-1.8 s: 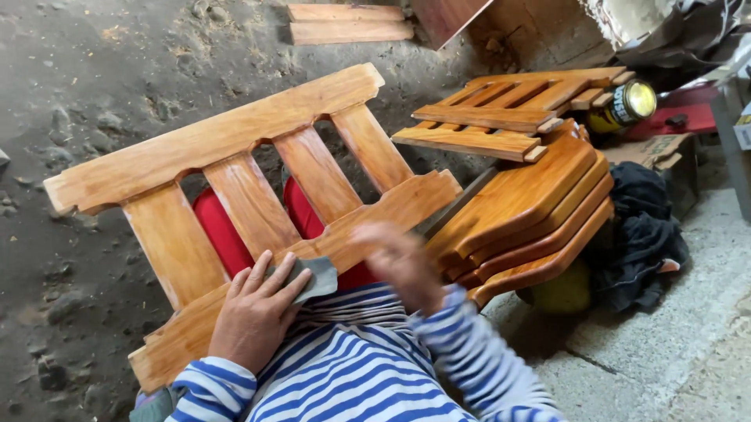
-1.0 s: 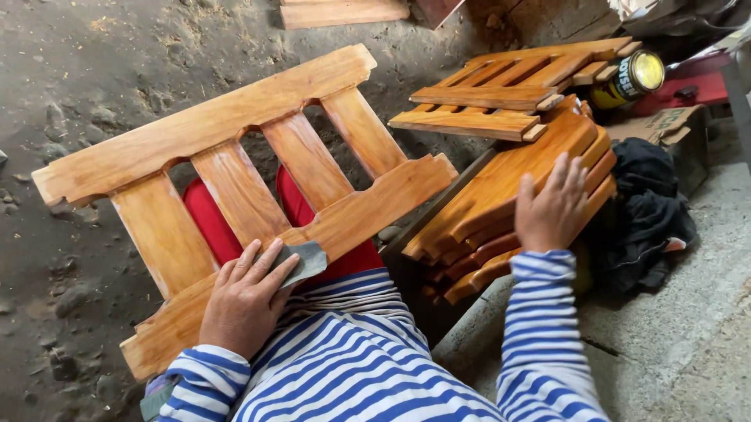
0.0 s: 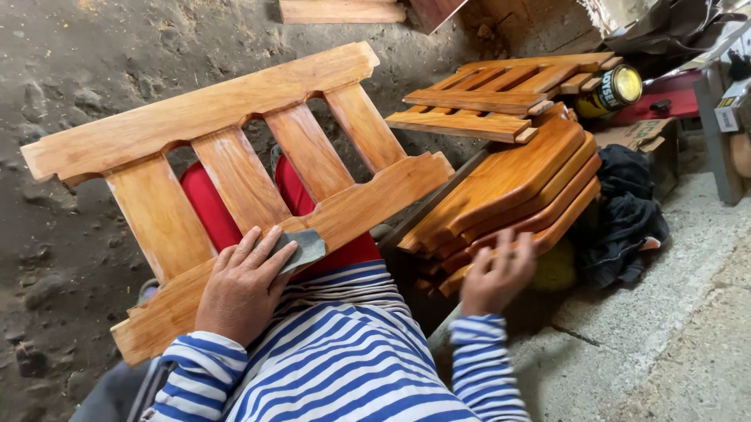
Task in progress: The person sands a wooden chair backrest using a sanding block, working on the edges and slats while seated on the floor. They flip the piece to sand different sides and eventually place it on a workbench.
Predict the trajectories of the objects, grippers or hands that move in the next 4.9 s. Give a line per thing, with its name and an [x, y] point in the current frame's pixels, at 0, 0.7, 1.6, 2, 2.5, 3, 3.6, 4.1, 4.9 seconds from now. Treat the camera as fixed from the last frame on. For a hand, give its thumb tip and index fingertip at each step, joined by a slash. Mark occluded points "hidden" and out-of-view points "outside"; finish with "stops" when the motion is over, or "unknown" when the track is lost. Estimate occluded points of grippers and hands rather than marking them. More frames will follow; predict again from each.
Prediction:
slatted wooden chair backrest: [244, 183] [258, 168] [256, 174] [250, 177] [248, 176] [248, 176] [243, 186] [267, 165] [281, 213]
gray sanding block: [299, 249] [304, 243] [302, 243] [299, 242] [296, 244] [298, 243] [272, 236] [242, 221] [262, 196]
left hand: [293, 273]/[295, 247] [290, 269]/[299, 237] [296, 264]/[299, 240] [294, 264]/[296, 239] [292, 264]/[294, 240] [281, 276]/[291, 241] [271, 256]/[268, 232] [248, 245]/[245, 220] [259, 220]/[264, 196]
right hand: [491, 247]/[508, 229] [583, 131]/[583, 133] [466, 222]/[510, 198] [410, 263]/[437, 236] [453, 274]/[469, 252] [512, 245]/[527, 224] [124, 192]/[37, 1] [309, 231]/[303, 200] [280, 339]/[280, 273]

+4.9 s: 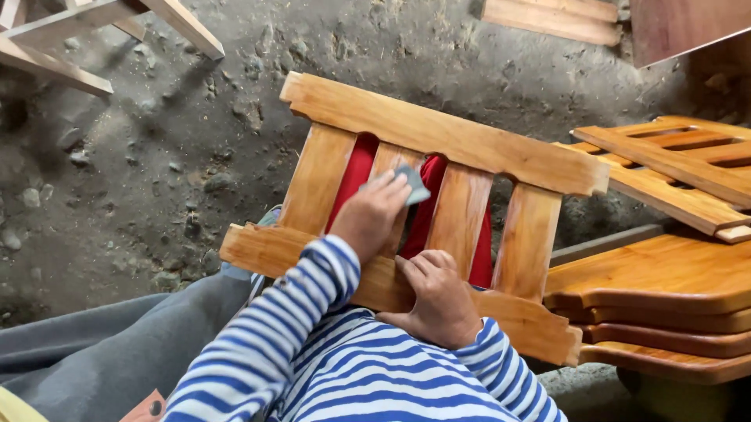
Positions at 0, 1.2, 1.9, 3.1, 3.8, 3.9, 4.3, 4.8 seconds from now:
slatted wooden chair backrest: [420, 211] [437, 198] [436, 193] [436, 196] [440, 202] [438, 198] [450, 172] [451, 170]
gray sanding block: [407, 188] [396, 217] [400, 208] [379, 228] [385, 209] [381, 215] [332, 185] [356, 192]
left hand: [396, 207]/[409, 188] [396, 230]/[409, 212] [400, 220]/[413, 204] [384, 245]/[396, 229] [381, 227]/[391, 212] [371, 231]/[378, 215] [332, 202]/[330, 193] [372, 204]/[375, 189]
right hand: [374, 319]/[397, 263] [386, 300]/[405, 253] [385, 296]/[405, 247] [388, 296]/[407, 246] [386, 300]/[408, 249] [381, 292]/[404, 241] [375, 239]/[405, 199] [411, 266]/[427, 203]

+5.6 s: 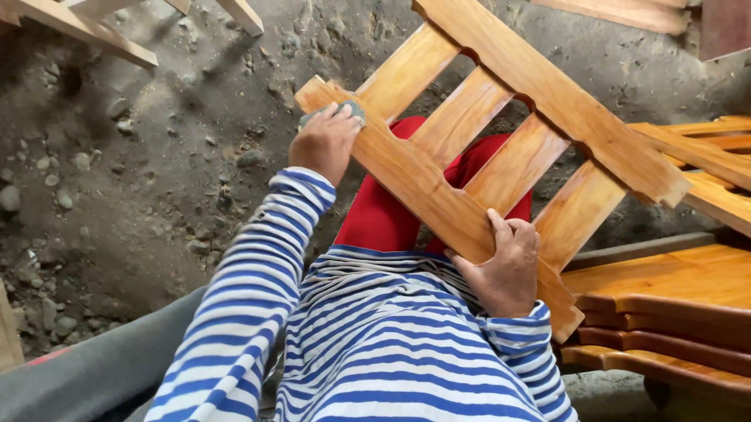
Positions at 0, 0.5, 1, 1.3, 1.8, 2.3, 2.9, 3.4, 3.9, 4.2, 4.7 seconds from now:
slatted wooden chair backrest: [493, 147] [499, 148] [494, 143] [499, 143] [496, 138] [495, 137] [494, 132] [486, 130] [476, 134] [462, 140] [450, 149]
gray sanding block: [337, 116] [410, 156] [450, 213] [324, 94] [380, 120] [454, 199] [456, 205] [461, 208] [459, 215] [490, 226] [481, 225]
left hand: [366, 128]/[364, 127] [424, 166]/[424, 161] [463, 225]/[472, 212] [349, 103]/[354, 96] [397, 122]/[399, 128] [467, 212]/[478, 198] [476, 221]/[482, 204] [462, 187]/[463, 202] [376, 83]/[358, 71] [357, 143]/[331, 130] [362, 201]/[330, 180]
right hand: [456, 258]/[492, 210] [453, 256]/[484, 204] [451, 252]/[482, 202] [450, 252]/[485, 203] [453, 250]/[484, 199] [454, 246]/[485, 197] [470, 243]/[489, 194] [443, 232]/[459, 200] [438, 241]/[451, 206] [476, 249]/[481, 219] [477, 231]/[479, 214]

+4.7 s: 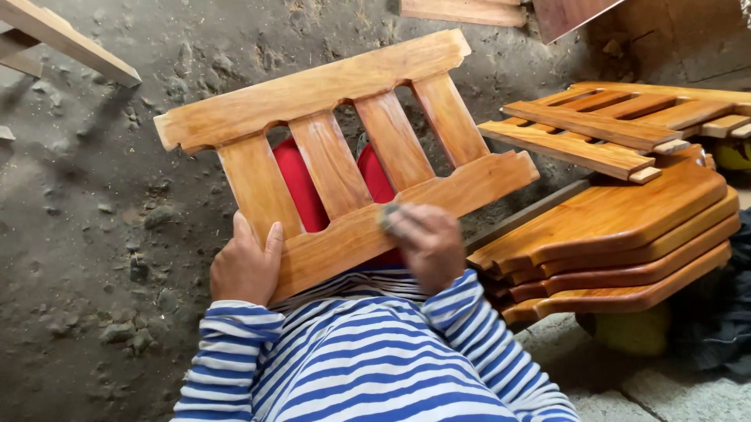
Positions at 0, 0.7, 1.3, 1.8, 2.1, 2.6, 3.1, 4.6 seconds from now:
slatted wooden chair backrest: [352, 158] [350, 154] [348, 158] [348, 153] [350, 154] [350, 158] [352, 156] [362, 139]
gray sanding block: [397, 222] [432, 200] [385, 221] [404, 194] [423, 191] [353, 241] [506, 177] [411, 114]
left hand: [279, 228]/[242, 216] [288, 226]/[245, 211] [285, 225]/[242, 209] [284, 221]/[242, 206] [285, 221]/[243, 207] [283, 221]/[242, 205] [284, 219]/[244, 203] [275, 182]/[238, 166]
right hand: [395, 228]/[392, 212] [438, 205]/[439, 197] [391, 226]/[389, 214] [408, 208]/[403, 200] [432, 199]/[427, 191] [361, 241]/[356, 235] [498, 179]/[505, 182] [412, 120]/[409, 115]

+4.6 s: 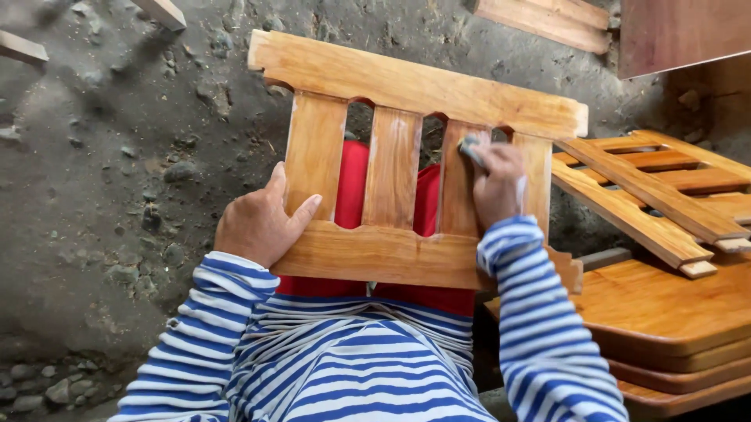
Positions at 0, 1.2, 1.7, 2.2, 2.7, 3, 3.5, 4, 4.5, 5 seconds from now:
slatted wooden chair backrest: [417, 170] [391, 247] [402, 251] [401, 260] [400, 238] [389, 227] [387, 217] [398, 223] [408, 226] [409, 229]
gray sanding block: [473, 150] [429, 286] [477, 250] [422, 262] [267, 248] [302, 226] [308, 213] [298, 266] [279, 276] [297, 195]
left hand: [317, 200]/[280, 170] [273, 276]/[251, 246] [385, 328]/[387, 278] [422, 252]/[426, 237] [272, 250]/[280, 228] [309, 246]/[309, 231] [320, 224]/[323, 208] [302, 283]/[312, 258] [290, 292]/[302, 271] [308, 213]/[321, 195]
right hand: [473, 157]/[471, 151] [423, 290]/[420, 281] [493, 245]/[495, 236] [444, 254]/[448, 236] [489, 226]/[520, 201] [503, 219]/[522, 219] [535, 194]/[516, 211] [510, 213]/[520, 218] [484, 210]/[547, 190] [485, 216]/[545, 191]

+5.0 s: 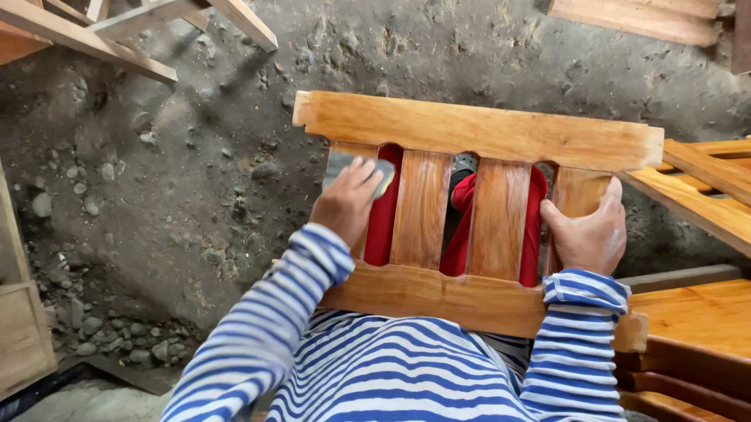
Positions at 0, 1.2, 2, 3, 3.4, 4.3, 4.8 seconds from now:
slatted wooden chair backrest: [464, 213] [445, 205] [466, 203] stops
gray sanding block: [358, 175] [343, 176] [355, 152] [366, 171] [350, 204] [331, 195] [349, 145]
left hand: [367, 192]/[380, 176] [360, 192]/[368, 173] [373, 169]/[375, 152] [375, 191]/[387, 171] [363, 217]/[371, 198] [329, 215]/[330, 193] [347, 157]/[346, 140]
right hand: [546, 204]/[619, 180] [550, 201]/[617, 175] [551, 201]/[619, 175] [555, 206]/[629, 185] [552, 201]/[625, 179] [552, 204]/[597, 193] [554, 205]/[620, 186]

